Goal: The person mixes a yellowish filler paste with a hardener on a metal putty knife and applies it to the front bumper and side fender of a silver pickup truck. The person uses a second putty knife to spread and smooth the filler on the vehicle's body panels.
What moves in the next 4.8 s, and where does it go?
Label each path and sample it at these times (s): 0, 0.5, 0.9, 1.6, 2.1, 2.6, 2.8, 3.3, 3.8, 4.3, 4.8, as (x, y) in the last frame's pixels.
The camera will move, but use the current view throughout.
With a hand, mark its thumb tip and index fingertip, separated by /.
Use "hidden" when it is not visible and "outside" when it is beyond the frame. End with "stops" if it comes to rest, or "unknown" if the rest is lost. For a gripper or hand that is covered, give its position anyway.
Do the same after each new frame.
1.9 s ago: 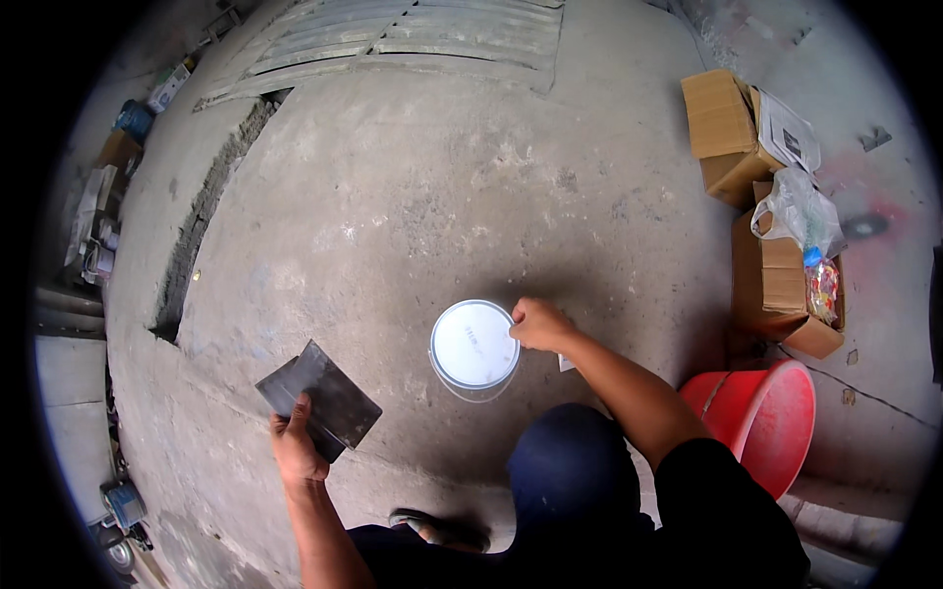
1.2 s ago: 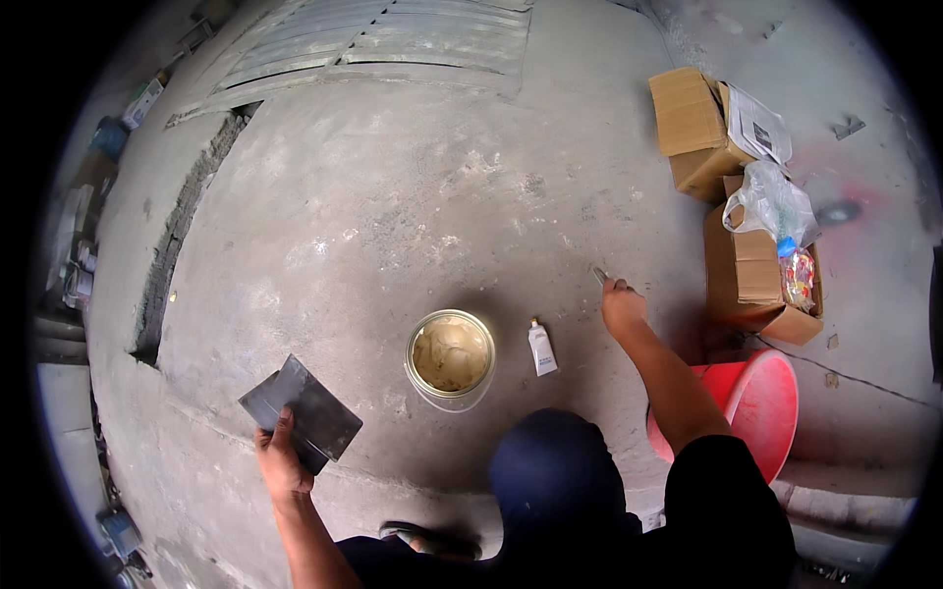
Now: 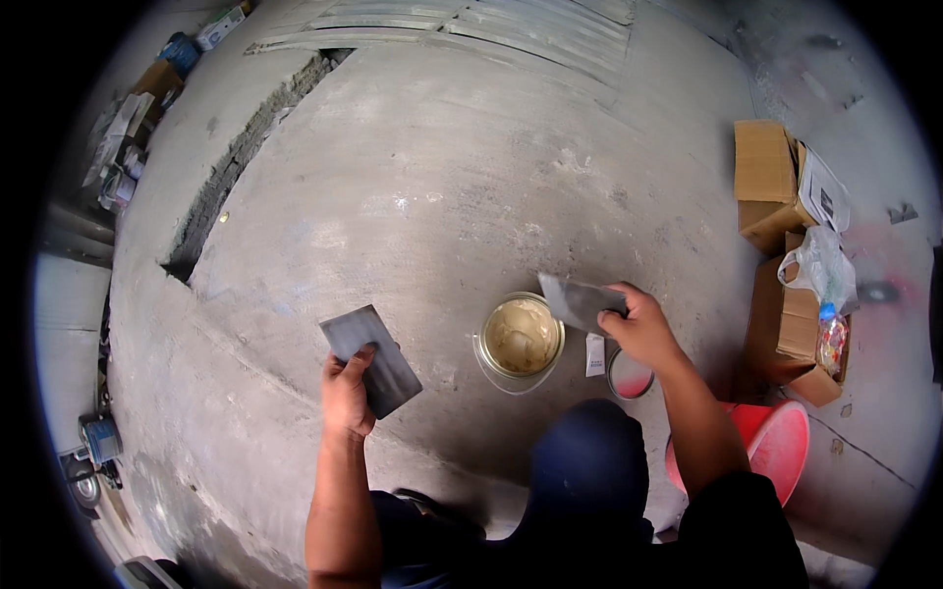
shiny rectangular steel putty blade: (371, 361) (378, 367) (374, 375) (386, 376) (416, 379) (463, 380) (454, 397) (462, 396) (438, 358) (408, 334) (414, 339)
dark rectangular steel putty blade: (584, 305) (518, 331) (516, 332) (513, 325) (560, 319) (570, 357) (548, 383) (512, 354) (587, 300) (498, 346) (522, 290)
left hand: (369, 345)/(370, 333) (380, 352)/(378, 342) (375, 361)/(376, 351) (380, 369)/(380, 349) (408, 381)/(411, 358) (445, 391)/(455, 355) (433, 407)/(444, 369) (436, 408)/(445, 372) (416, 387)/(411, 344) (422, 389)/(401, 316) (400, 365)/(398, 325)
right hand: (597, 312)/(591, 294) (520, 342)/(515, 334) (510, 349)/(504, 343) (512, 346)/(513, 344) (588, 327)/(571, 322) (617, 374)/(610, 369) (585, 397)/(592, 396) (555, 386)/(542, 390) (588, 323)/(586, 307) (525, 350)/(513, 307) (569, 322)/(557, 286)

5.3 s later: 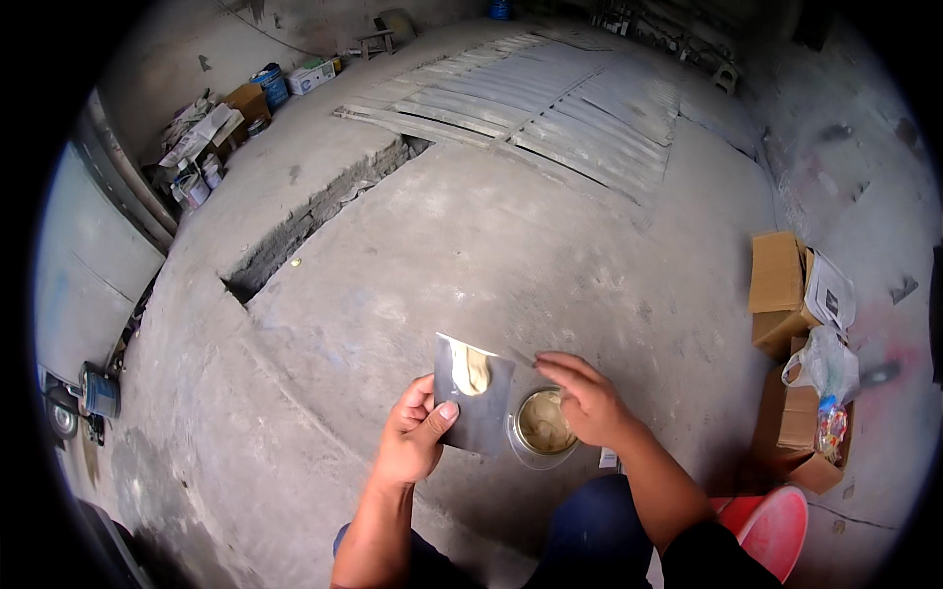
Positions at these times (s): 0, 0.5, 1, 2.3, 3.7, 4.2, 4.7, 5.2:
shiny rectangular steel putty blade: (471, 393) (457, 380) (459, 381) (484, 385) (457, 380) (456, 380) (471, 388) (510, 408)
dark rectangular steel putty blade: (533, 364) (518, 392) (543, 407) (522, 403) (548, 363) (524, 389) (529, 432) (542, 366)
left hand: (451, 407)/(452, 373) (454, 395)/(439, 372) (451, 394)/(442, 367) (477, 421)/(482, 381) (450, 390)/(446, 372) (447, 389)/(437, 373) (462, 395)/(461, 375) (491, 415)/(497, 390)
right hand: (560, 395)/(538, 370) (537, 417)/(524, 374) (550, 396)/(545, 381) (524, 393)/(528, 375) (558, 385)/(552, 346) (528, 409)/(507, 376) (530, 419)/(523, 409) (550, 366)/(549, 352)

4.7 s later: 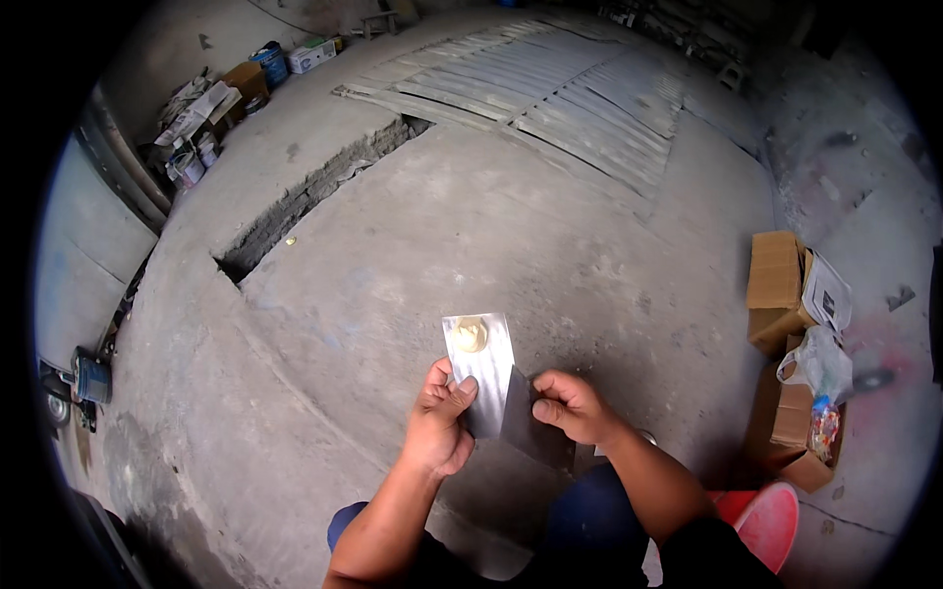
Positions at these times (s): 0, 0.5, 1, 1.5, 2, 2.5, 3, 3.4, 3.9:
round white metal can lid: (645, 440) (645, 440) (645, 440) (628, 458) (659, 415) (553, 404) (547, 413) stops
shiny rectangular steel putty blade: (480, 373) (518, 394) (515, 408) (453, 395) (442, 378) (424, 376) (427, 376) (428, 384) (451, 376)
dark rectangular steel putty blade: (536, 420) (550, 352) (511, 354) (461, 357) (443, 338) (422, 336) (429, 340) (426, 342) (439, 331)
small white hardener tube: (604, 438) (604, 438) (604, 438) (604, 438) (604, 438) (604, 438) (604, 438) (607, 429) (601, 373)
left hand: (472, 380)/(470, 359) (499, 401)/(505, 376) (500, 415)/(502, 388) (444, 403)/(442, 378) (433, 385)/(429, 361) (414, 383)/(410, 359) (417, 383)/(415, 359) (420, 390)/(416, 364) (442, 380)/(433, 359)
right hand: (538, 406)/(531, 396) (558, 353)/(557, 339) (636, 381)/(634, 386) (637, 481)/(641, 481) (660, 429)/(666, 423) (567, 446)/(559, 438) (612, 423)/(621, 419) (604, 429)/(615, 420) (600, 366)/(603, 349)

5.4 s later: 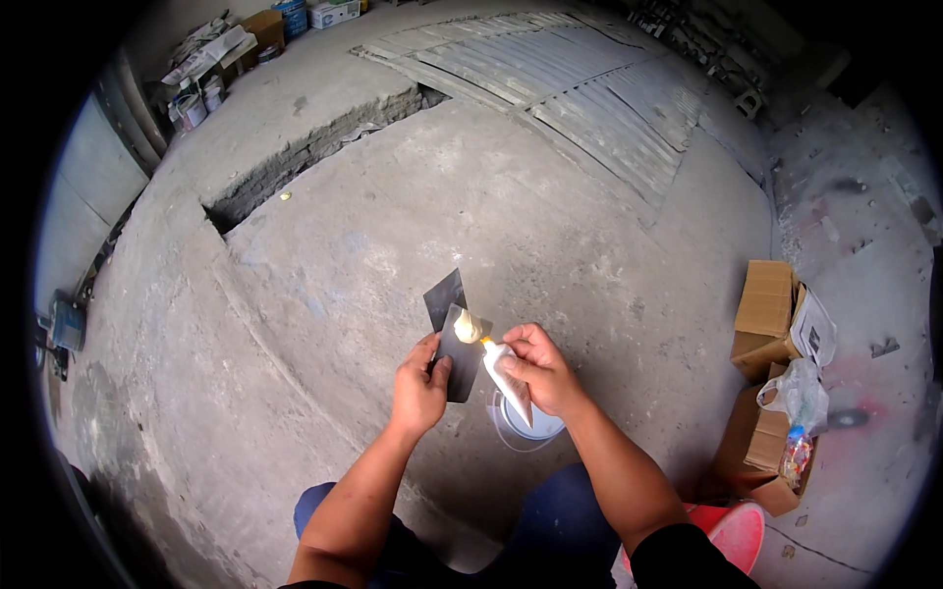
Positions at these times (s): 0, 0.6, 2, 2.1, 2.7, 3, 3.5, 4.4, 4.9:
shiny rectangular steel putty blade: (461, 353) (469, 358) (472, 358) (473, 357) (445, 359) (425, 394) hidden hidden hidden
dark rectangular steel putty blade: (448, 302) (458, 307) (460, 307) (459, 307) (432, 310) (408, 339) (794, 74) hidden hidden
small white hardener tube: (507, 380) (505, 378) (508, 380) (509, 379) (544, 384) (538, 400) (541, 421) (541, 421) hidden
left hand: (446, 361)/(443, 336) (454, 366)/(451, 341) (456, 365)/(455, 341) (456, 364)/(455, 341) (432, 363)/(432, 341) (412, 403)/(411, 371) unknown
right hand: (507, 358)/(506, 341) (512, 347)/(498, 336) (508, 354)/(502, 349) (509, 354)/(503, 349) (542, 394)/(545, 385) (547, 419)/(554, 418) unknown

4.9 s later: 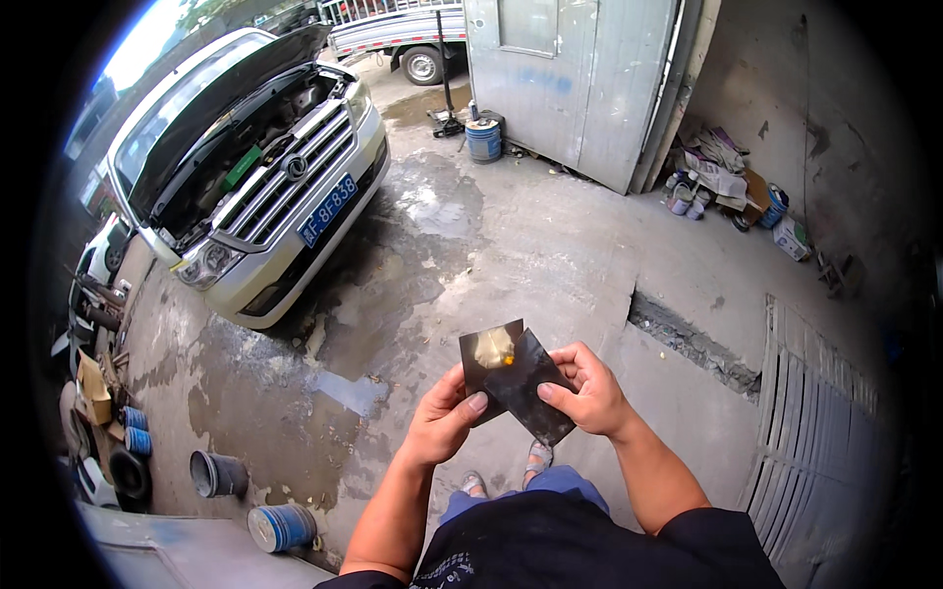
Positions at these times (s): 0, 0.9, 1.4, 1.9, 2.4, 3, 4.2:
shiny rectangular steel putty blade: (491, 368) (340, 455) (315, 458) (352, 471) (370, 409) (368, 435) (329, 414)
dark rectangular steel putty blade: (533, 389) (372, 389) (311, 444) (373, 405) (417, 415) (367, 373) (415, 416)
left hand: (481, 400)/(482, 353) (335, 467)/(325, 432) (321, 480)/(300, 432) (340, 498)/(334, 443) (361, 436)/(361, 396) (324, 440)/(369, 407) (303, 433)/(328, 385)
right hand: (544, 388)/(543, 361) (402, 411)/(363, 400) (349, 458)/(306, 452) (419, 408)/(371, 421) (414, 408)/(401, 383) (418, 379)/(375, 386) (428, 408)/(408, 380)

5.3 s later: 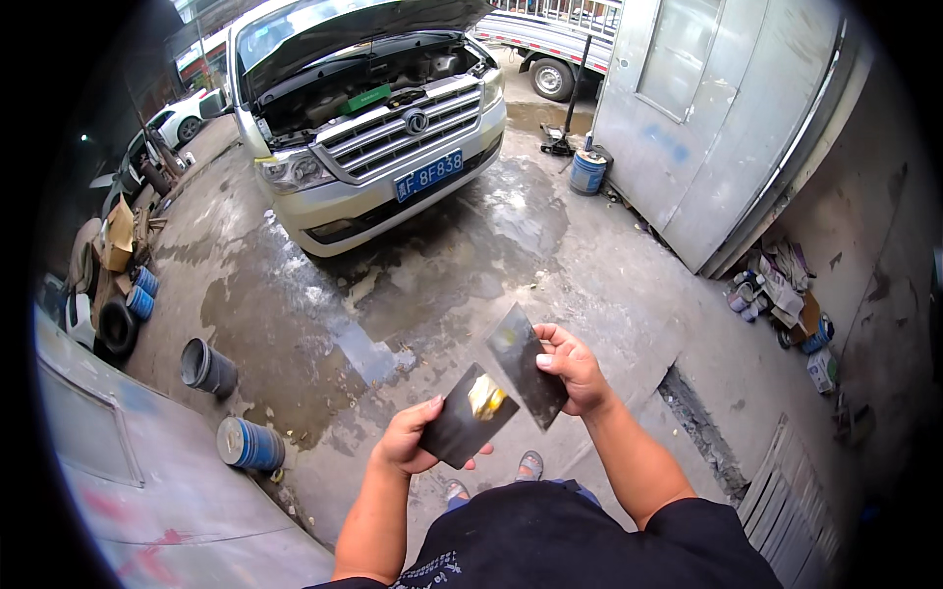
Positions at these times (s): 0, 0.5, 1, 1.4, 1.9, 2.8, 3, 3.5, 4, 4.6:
shiny rectangular steel putty blade: (469, 417) (455, 380) (446, 373) (437, 360) (451, 363) (456, 414) (462, 399) (422, 371) (449, 411) (461, 409)
dark rectangular steel putty blade: (528, 365) (505, 361) (497, 389) (528, 372) (548, 378) (506, 391) (497, 341) (453, 373) (518, 354) (539, 378)
left hand: (435, 396)/(478, 398) (455, 388)/(449, 367) (450, 385)/(444, 367) (433, 367)/(429, 344) (449, 375)/(439, 339) (411, 398)/(469, 388) (413, 393)/(466, 377) (399, 383)/(423, 353) (394, 404)/(459, 378) (428, 403)/(472, 386)
right hand: (539, 359)/(528, 331) (505, 386)/(507, 361) (509, 400)/(493, 374) (540, 368)/(538, 342) (549, 372)/(534, 360) (522, 408)/(484, 396) (534, 364)/(496, 347) (491, 402)/(458, 381) (556, 374)/(521, 367) (556, 394)/(539, 363)

